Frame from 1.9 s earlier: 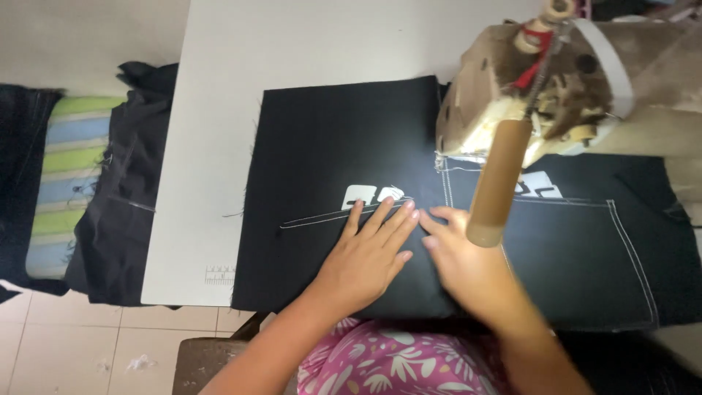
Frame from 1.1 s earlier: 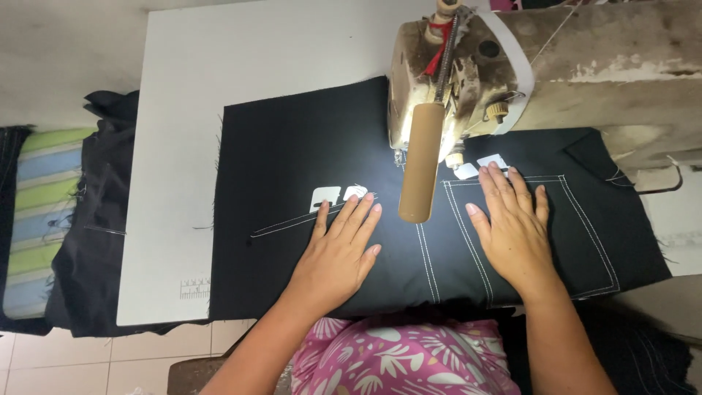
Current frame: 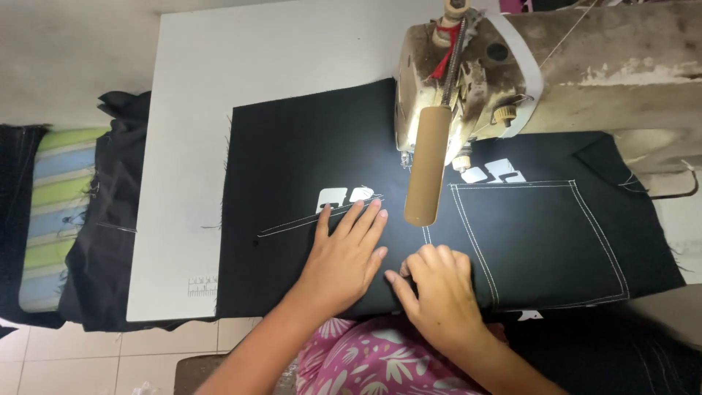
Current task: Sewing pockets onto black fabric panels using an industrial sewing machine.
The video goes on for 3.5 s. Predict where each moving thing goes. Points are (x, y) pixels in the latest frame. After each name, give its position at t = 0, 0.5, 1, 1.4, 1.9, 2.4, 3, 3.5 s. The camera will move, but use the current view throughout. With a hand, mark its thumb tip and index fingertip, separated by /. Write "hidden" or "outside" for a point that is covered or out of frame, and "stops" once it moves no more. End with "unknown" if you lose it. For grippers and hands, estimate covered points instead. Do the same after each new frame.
black fabric panel with white print and stitched pockets: (422, 228) (420, 230) (418, 232) (421, 230) (419, 221) (440, 222) (442, 215) (441, 215)
left hand: (385, 250)/(384, 214) (376, 215)/(382, 214) (379, 215)/(383, 213) (382, 225)/(387, 213) (386, 251)/(388, 213) (404, 225)/(406, 187) (401, 215)/(405, 177) (401, 184)/(413, 155)
right hand: (393, 273)/(408, 278) (395, 264)/(408, 280) (395, 263)/(408, 279) (395, 264)/(411, 281) (439, 201)/(431, 179) (453, 175)/(460, 161) (446, 156)/(460, 157) (418, 157)/(433, 152)

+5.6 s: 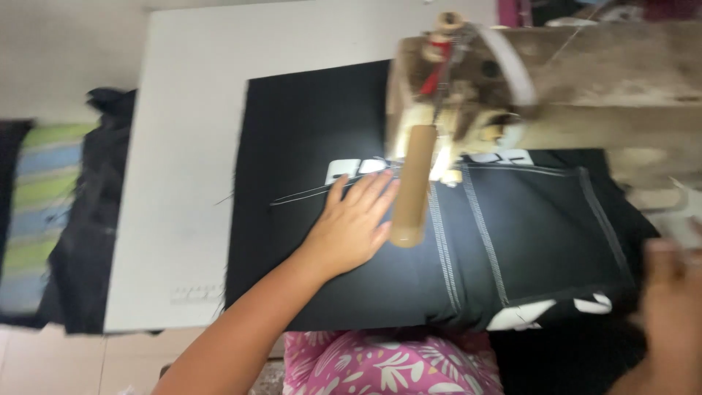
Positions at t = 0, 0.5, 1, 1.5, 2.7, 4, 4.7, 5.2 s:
black fabric panel with white print and stitched pockets: (433, 219) (443, 227) (420, 219) (417, 217) (436, 227) (432, 222) (428, 219) (420, 210)
left hand: (389, 226)/(396, 183) (410, 248)/(402, 191) (295, 206)/(279, 190) (283, 195)/(271, 200) (385, 246)/(389, 206) (403, 272)/(395, 213) (393, 266)/(393, 212) (394, 236)/(392, 184)
right hand: (662, 242)/(684, 222) (543, 230)/(559, 201) (398, 321)/(357, 305) (366, 321)/(358, 306) (402, 318)/(395, 309) (584, 278)/(608, 253) (462, 243)/(467, 202) (459, 209)/(463, 172)

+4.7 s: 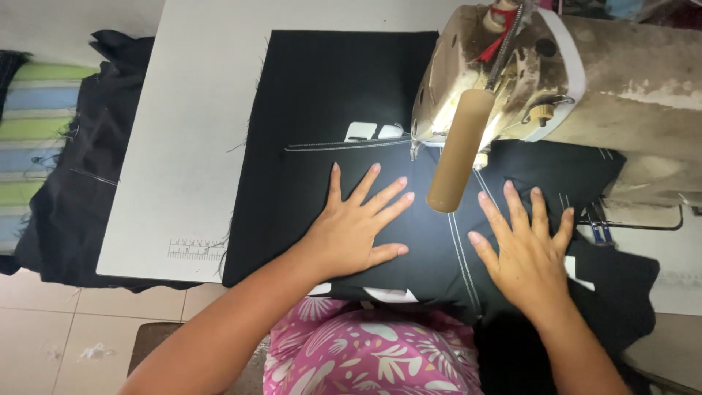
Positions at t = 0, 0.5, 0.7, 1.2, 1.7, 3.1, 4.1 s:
black fabric panel with white print and stitched pockets: (444, 208) (438, 199) (441, 204) (426, 185) (418, 176) (434, 198) (431, 206)
left hand: (405, 250)/(411, 197) (410, 221)/(414, 169) (409, 218)/(414, 167) (304, 125)/(294, 112) (295, 118)/(294, 121) (380, 265)/(398, 250) (391, 258)/(391, 242)
right hand: (473, 237)/(483, 197) (476, 203)/(485, 167) (425, 245)/(420, 237) (424, 255)/(399, 240) (419, 254)/(404, 241) (412, 241)/(410, 239) (410, 250)/(410, 242)

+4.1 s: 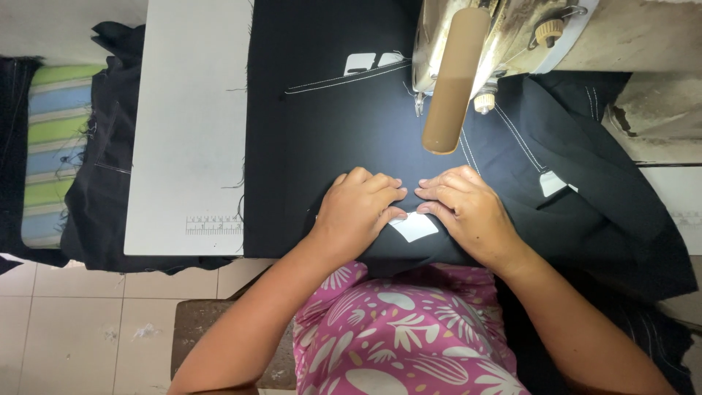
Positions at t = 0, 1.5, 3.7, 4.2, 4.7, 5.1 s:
black fabric panel with white print and stitched pockets: (439, 156) (441, 154) (426, 133) (427, 137) (426, 140) (417, 133)
left hand: (401, 213)/(400, 198) (363, 203)/(412, 200) (383, 105)/(405, 101) (384, 105)/(405, 103) (384, 111)/(410, 104) (407, 145)/(412, 104)
right hand: (420, 203)/(420, 195) (472, 220)/(475, 181) outside unknown

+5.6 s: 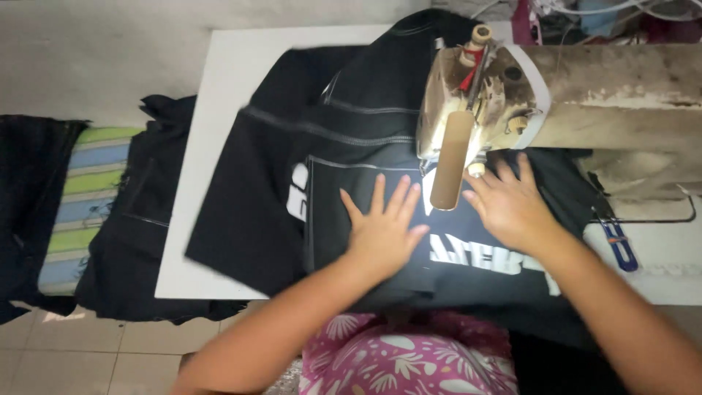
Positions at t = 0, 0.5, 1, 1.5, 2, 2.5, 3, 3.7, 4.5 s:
black fabric panel with white print and stitched pockets: (406, 192) (393, 196) (384, 191) (384, 189) (399, 196) (399, 196) (399, 196) (397, 193) (394, 193)
left hand: (423, 230)/(418, 190) (320, 220)/(308, 188) (221, 215)/(206, 189) (310, 204)/(316, 167) (408, 213)/(405, 179) (409, 213)/(416, 182) (413, 222)/(420, 191) (409, 217)/(421, 189) (364, 197)/(383, 190)
right hand: (467, 196)/(465, 172) (431, 251)/(424, 213) (422, 254)/(419, 216) (423, 254)/(420, 215) (413, 229)/(437, 219) (422, 221)/(420, 202) (418, 247)/(421, 230) (425, 252)/(425, 234) (424, 249)/(421, 234)

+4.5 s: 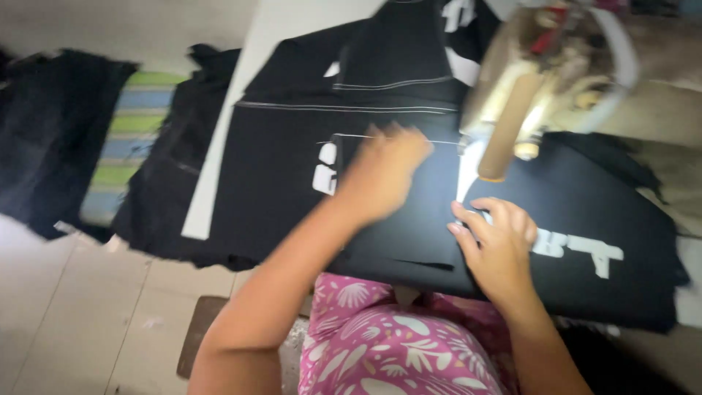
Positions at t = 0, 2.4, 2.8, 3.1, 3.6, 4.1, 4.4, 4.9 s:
black fabric panel with white print and stitched pockets: (433, 165) (391, 137) (412, 138) (418, 146) (418, 155) (402, 161) (403, 157) (435, 158)
left hand: (401, 164)/(422, 160) (394, 133)/(395, 101) (398, 139)/(398, 108) (402, 139)/(402, 111) (397, 142)/(400, 115) (390, 142)/(395, 115) (389, 138)/(394, 111) (337, 125)/(356, 112)

